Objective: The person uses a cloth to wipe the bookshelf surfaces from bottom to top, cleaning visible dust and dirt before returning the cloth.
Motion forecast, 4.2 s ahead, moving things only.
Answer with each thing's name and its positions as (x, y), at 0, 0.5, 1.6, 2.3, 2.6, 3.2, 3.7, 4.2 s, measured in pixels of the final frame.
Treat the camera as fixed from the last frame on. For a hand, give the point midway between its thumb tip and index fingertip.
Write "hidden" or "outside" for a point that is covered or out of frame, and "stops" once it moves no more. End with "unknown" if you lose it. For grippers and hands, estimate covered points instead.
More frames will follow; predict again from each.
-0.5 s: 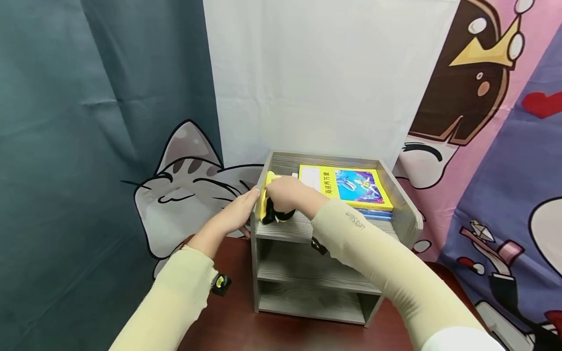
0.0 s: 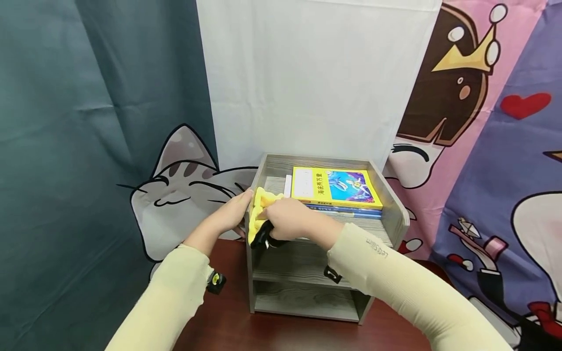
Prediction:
yellow cloth with black trim: (261, 214) (269, 216) (290, 143) (284, 154) (300, 155) (288, 154) (311, 157) (337, 159)
right hand: (267, 229) (265, 209) (284, 141) (276, 166) (291, 167) (279, 163) (301, 164) (325, 171)

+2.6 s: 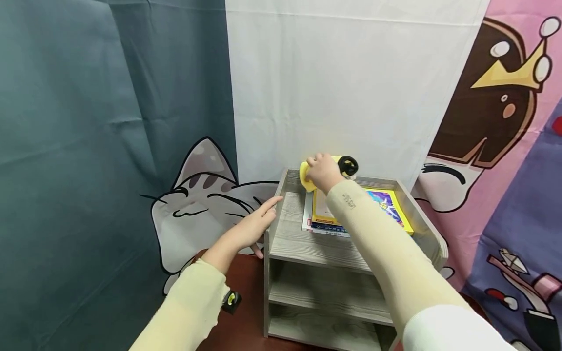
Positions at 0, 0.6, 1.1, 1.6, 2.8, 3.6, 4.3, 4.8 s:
yellow cloth with black trim: (323, 170) (310, 169) (334, 172) (363, 175) (396, 183) (405, 184) (425, 193) (433, 198)
right hand: (313, 182) (300, 177) (323, 179) (349, 187) (370, 192) (385, 192) (401, 212) (410, 224)

